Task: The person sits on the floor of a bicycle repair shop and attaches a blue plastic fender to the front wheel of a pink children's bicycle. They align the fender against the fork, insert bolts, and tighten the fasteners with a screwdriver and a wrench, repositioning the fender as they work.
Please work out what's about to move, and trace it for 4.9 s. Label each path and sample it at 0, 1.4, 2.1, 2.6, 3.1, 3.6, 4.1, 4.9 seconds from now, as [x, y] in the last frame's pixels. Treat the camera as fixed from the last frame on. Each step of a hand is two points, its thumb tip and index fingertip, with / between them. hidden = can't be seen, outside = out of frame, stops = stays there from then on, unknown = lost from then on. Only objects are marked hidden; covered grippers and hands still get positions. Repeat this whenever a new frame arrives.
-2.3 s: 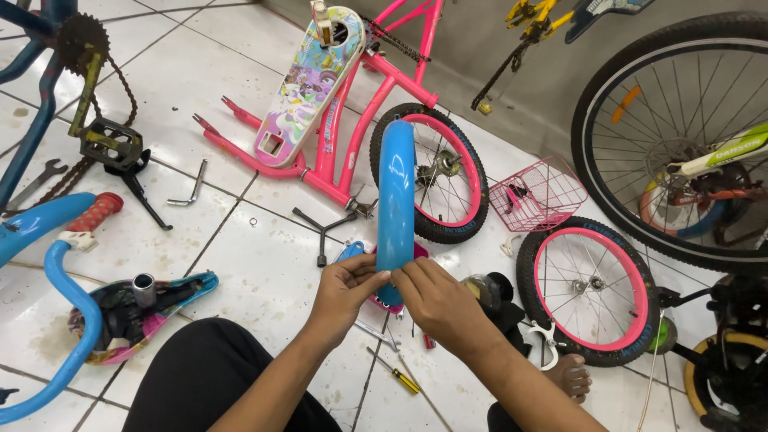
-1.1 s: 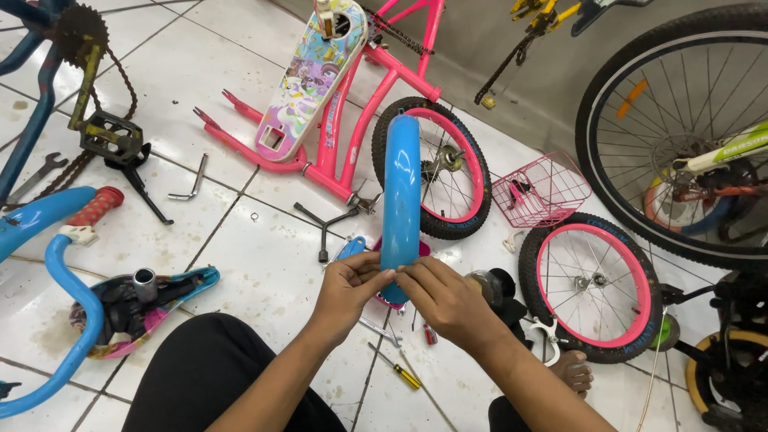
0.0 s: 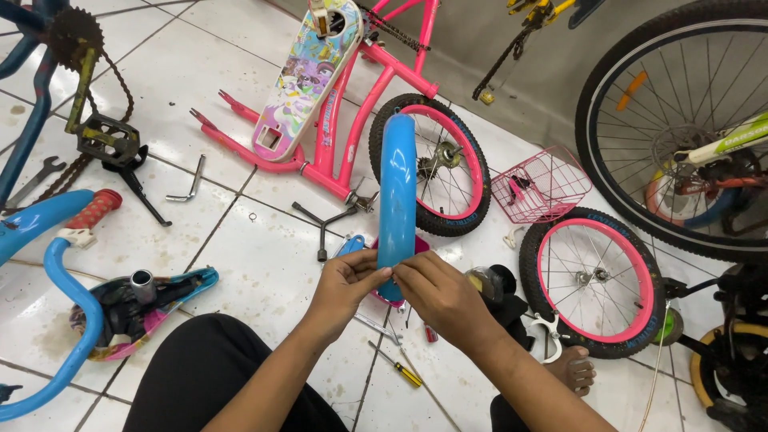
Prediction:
blue plastic fender: [397, 199] [396, 199] [397, 200] [398, 199] [388, 185] [383, 167] [386, 180] [403, 205]
short red-handled screwdriver: [430, 332] [430, 332] [430, 332] [423, 323] [460, 270] [455, 264] [451, 248] [467, 287]
left hand: [392, 273]/[393, 255] [390, 272]/[392, 253] [394, 273]/[396, 257] [393, 274]/[396, 259] [392, 249]/[391, 234] [388, 220]/[379, 194] [381, 223]/[373, 197] [390, 251]/[385, 226]
right hand: [398, 275]/[391, 269] [406, 276]/[388, 268] [443, 296]/[446, 288] [424, 331]/[427, 320] [457, 288]/[458, 276] [443, 287]/[451, 276] [449, 261]/[452, 257] [466, 295]/[456, 291]

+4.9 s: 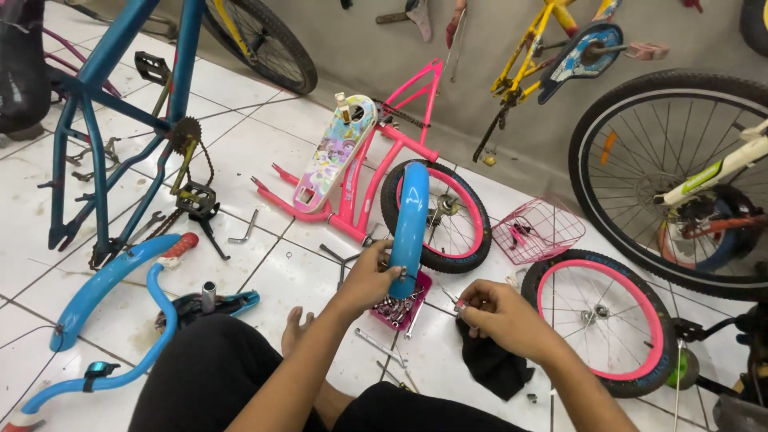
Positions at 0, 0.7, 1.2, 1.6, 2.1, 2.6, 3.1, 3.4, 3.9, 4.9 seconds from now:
blue plastic fender: [412, 223] [409, 226] [434, 223] [432, 223] [432, 224] [439, 225] [434, 222] [435, 223] [435, 231] [447, 224]
short red-handled screwdriver: [460, 305] [460, 302] [475, 317] [467, 317] [449, 323] [444, 327] [450, 324] [455, 324] [446, 328] [455, 335]
left hand: [397, 267]/[394, 243] [405, 290]/[408, 262] [424, 295]/[427, 262] [421, 293]/[427, 260] [427, 299]/[430, 270] [430, 304]/[434, 275] [431, 300]/[432, 271] [431, 301]/[435, 275] [427, 299]/[432, 274] [433, 305]/[439, 275]
right hand: [467, 312]/[460, 308] [461, 305]/[452, 293] [458, 314]/[459, 301] [445, 315]/[452, 301] [431, 324]/[440, 307] [422, 337]/[442, 309] [431, 333]/[445, 315] [432, 320]/[450, 317] [428, 333]/[438, 306] [431, 329]/[453, 319]

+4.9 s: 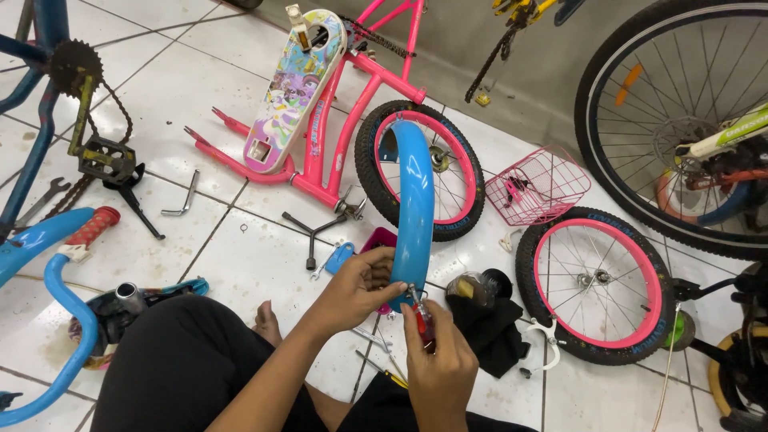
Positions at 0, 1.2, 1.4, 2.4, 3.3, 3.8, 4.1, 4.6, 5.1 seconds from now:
blue plastic fender: [416, 208] [412, 161] [400, 160] stops
short red-handled screwdriver: [421, 320] [405, 274] [398, 274] [406, 277] [398, 282] [412, 275] [404, 278] [408, 277] [411, 274]
left hand: [405, 292]/[412, 261] [392, 248]/[400, 220] [387, 248]/[394, 218] [394, 250]/[400, 223] stops
right hand: [405, 316]/[426, 304] [387, 287]/[407, 276] [387, 292]/[404, 263] [394, 287]/[407, 279] [383, 298]/[399, 276] [401, 284]/[415, 270] [394, 294]/[407, 274] [391, 293]/[402, 273] [400, 288]/[418, 267]

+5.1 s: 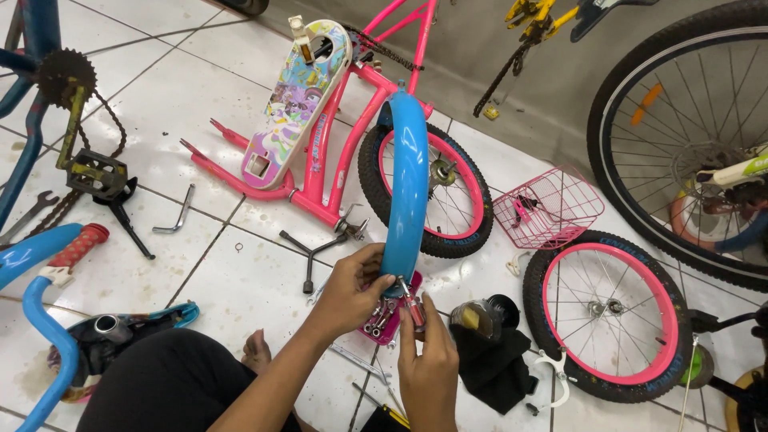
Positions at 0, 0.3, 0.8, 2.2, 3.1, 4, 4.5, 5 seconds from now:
blue plastic fender: [410, 187] [410, 188] [407, 186] [401, 186] [402, 186] [395, 182] [409, 187] [397, 183]
right hand: [402, 322]/[423, 299] [404, 317]/[421, 299] [404, 328]/[407, 294] [393, 326]/[406, 301] [390, 320]/[404, 299] [391, 318]/[404, 301] [401, 319]/[413, 310] [402, 326]/[411, 296]

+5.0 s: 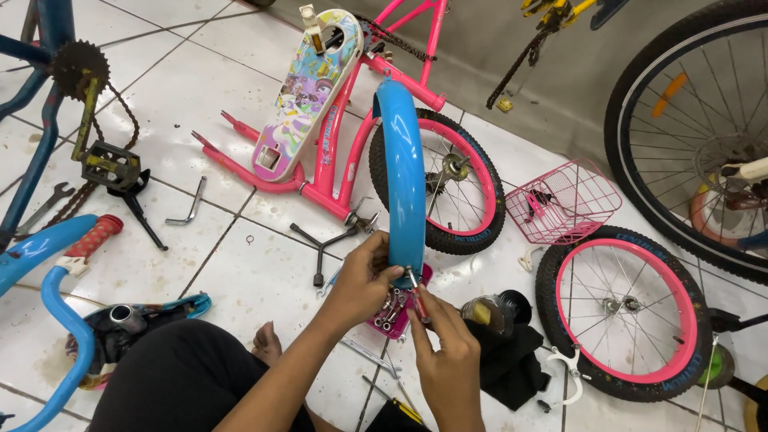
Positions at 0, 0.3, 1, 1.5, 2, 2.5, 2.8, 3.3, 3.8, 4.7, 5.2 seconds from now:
right hand: [411, 321]/[420, 291] [410, 316]/[428, 291] [408, 317]/[424, 300] [412, 318]/[425, 309] [414, 315]/[423, 306] [407, 319]/[418, 292] [412, 318]/[427, 294] [413, 309]/[427, 295] [418, 321]/[426, 299] [411, 320]/[420, 293] [409, 314]/[419, 297]

